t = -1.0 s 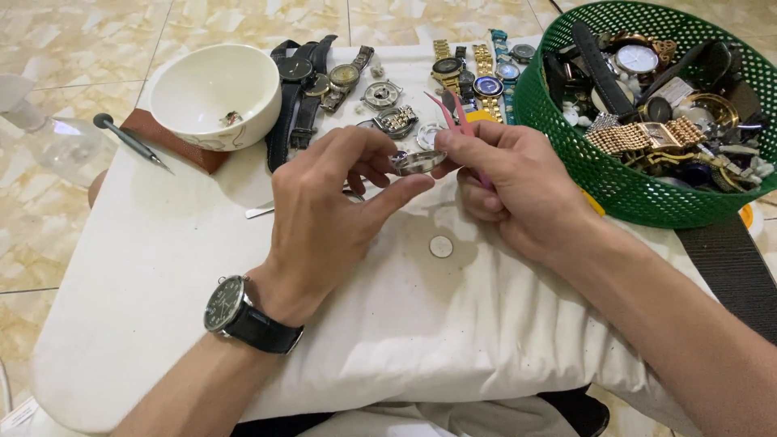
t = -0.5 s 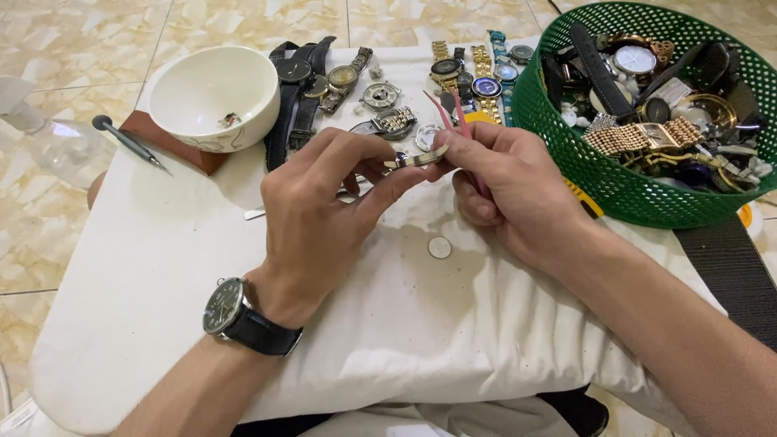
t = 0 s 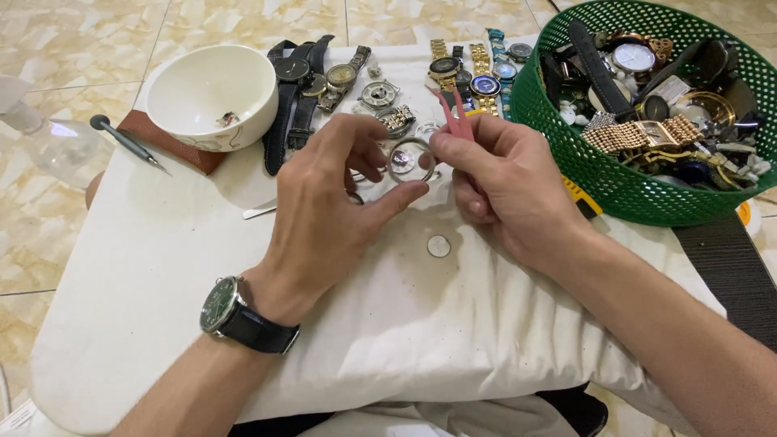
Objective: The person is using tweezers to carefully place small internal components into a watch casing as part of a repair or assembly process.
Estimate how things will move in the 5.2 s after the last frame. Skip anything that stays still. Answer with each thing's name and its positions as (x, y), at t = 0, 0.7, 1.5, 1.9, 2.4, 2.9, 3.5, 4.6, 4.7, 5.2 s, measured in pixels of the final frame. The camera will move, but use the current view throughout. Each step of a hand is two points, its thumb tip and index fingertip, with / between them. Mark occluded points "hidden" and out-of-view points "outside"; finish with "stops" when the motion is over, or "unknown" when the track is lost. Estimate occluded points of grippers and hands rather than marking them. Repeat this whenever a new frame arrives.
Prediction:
silver watch case: (410, 160) (407, 201) (401, 201) (401, 200) (400, 190) (392, 186) stops
pink tweezers: (458, 125) (456, 152) (437, 165) (439, 164) (448, 153) (444, 174) (441, 186) (440, 185) (440, 186) (448, 160)
round watch movement with dark center: (403, 160) (403, 160) (403, 160) (400, 158) (401, 140) (398, 168) (393, 181) (394, 182) (394, 182) (404, 149)
left hand: (420, 190)/(388, 132) (430, 224)/(397, 186) (422, 223)/(373, 173) (420, 218)/(372, 166) (415, 215)/(377, 160) (400, 205)/(377, 145) (399, 207)/(381, 136) stops
right hand: (443, 143)/(441, 145) (435, 154)/(447, 161) (432, 172)/(445, 167) (435, 170)/(444, 170) (443, 158)/(444, 157) (442, 179)/(441, 171) (433, 190)/(434, 184) (433, 192)/(440, 187) (433, 191)/(440, 189) (444, 165)/(446, 159)

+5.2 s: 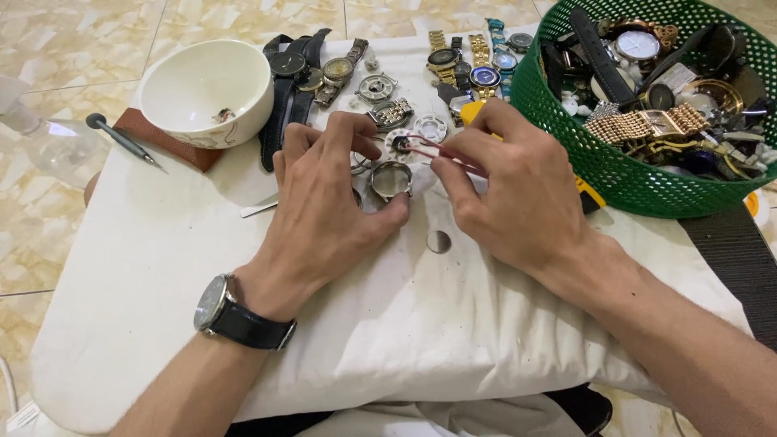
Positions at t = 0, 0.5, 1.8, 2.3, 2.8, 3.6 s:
silver watch case: (391, 181) (389, 182) (397, 145) (394, 147) (399, 154) (395, 158)
pink tweezers: (446, 155) (451, 146) (454, 136) (451, 137) (453, 137) (455, 133)
round watch movement with dark center: (399, 144) (414, 139) hidden hidden hidden hidden
left hand: (399, 203)/(372, 133) (400, 201)/(381, 131) (410, 182)/(351, 114) (404, 175)/(364, 110) (410, 188)/(385, 108) (412, 190)/(369, 97)
right hand: (442, 160)/(443, 154) (451, 150)/(458, 143) (420, 173)/(409, 154) (424, 162)/(403, 160) (432, 157)/(417, 172) (431, 152)/(417, 175)

